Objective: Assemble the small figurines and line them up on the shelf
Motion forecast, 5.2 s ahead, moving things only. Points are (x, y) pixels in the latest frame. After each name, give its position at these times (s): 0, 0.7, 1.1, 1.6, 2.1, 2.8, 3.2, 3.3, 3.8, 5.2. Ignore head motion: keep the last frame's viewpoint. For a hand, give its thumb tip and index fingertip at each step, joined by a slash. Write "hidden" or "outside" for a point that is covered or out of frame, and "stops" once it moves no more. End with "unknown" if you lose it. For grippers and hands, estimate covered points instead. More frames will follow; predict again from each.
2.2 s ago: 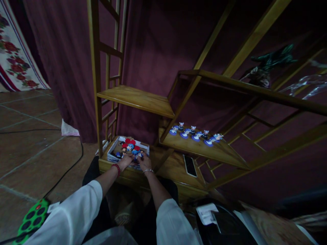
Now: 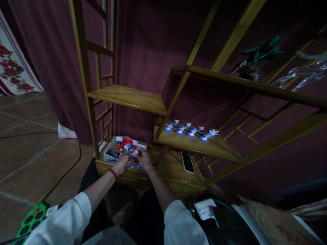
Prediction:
small white and purple figurine: (137, 152) (140, 156) (144, 158) (149, 160) (151, 162) (157, 166) (157, 171) (156, 171) (150, 168) (156, 166)
round purple figurine base: (133, 157) (137, 160) (141, 163) (146, 164) (149, 166) (155, 170) (154, 177) (153, 176) (147, 172) (153, 170)
left hand: (133, 155)/(133, 153) (138, 160)/(139, 158) (142, 163)/(142, 160) (146, 163)/(146, 161) (150, 168)/(150, 164) (155, 171)/(154, 169) (154, 178)/(154, 175) (154, 178)/(154, 175) (150, 176)/(150, 172) (153, 173)/(154, 170)
right hand: (135, 154)/(135, 149) (140, 159)/(138, 153) (143, 161)/(143, 155) (148, 163)/(147, 155) (152, 166)/(150, 157) (157, 170)/(155, 162) (156, 176)/(155, 168) (156, 176)/(154, 168) (151, 173)/(149, 165) (155, 170)/(154, 161)

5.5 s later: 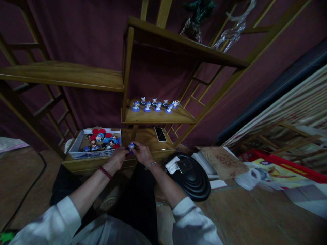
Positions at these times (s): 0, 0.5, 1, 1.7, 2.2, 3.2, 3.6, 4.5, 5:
round purple figurine base: (130, 150) (132, 150) (130, 149) (128, 148) (128, 147) (125, 147) (124, 147) (126, 145) (127, 144)
right hand: (132, 149)/(130, 143) (134, 150)/(132, 142) (133, 149)/(131, 142) (129, 151)/(129, 142) (127, 152)/(127, 145) (126, 148)/(125, 144) (124, 148)/(123, 145) (126, 147)/(126, 145) (128, 145)/(128, 145)

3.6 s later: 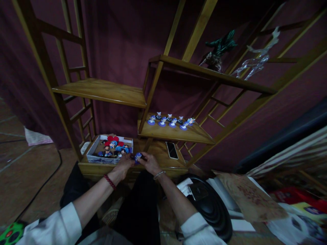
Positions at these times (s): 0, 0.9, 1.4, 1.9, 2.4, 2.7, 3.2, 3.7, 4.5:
small white and purple figurine: (138, 157) (140, 155) (142, 154) (145, 153) (151, 152) (155, 151) (163, 150) (171, 147) (182, 140)
round purple figurine base: (137, 159) (139, 157) (140, 157) (144, 156) (149, 156) (153, 155) (161, 153) (170, 150) (181, 143)
left hand: (136, 163)/(139, 157) (139, 162)/(141, 157) (141, 160)/(143, 155) (143, 160)/(145, 154) (149, 160)/(151, 155) (153, 159)/(155, 153) (161, 157)/(163, 151) (167, 154)/(169, 149) (177, 145)/(179, 142)
right hand: (137, 159)/(136, 157) (139, 160)/(138, 157) (141, 158)/(141, 157) (145, 157)/(143, 155) (150, 156)/(149, 154) (154, 158)/(153, 153) (162, 160)/(161, 152) (171, 156)/(169, 150) (182, 148)/(180, 143)

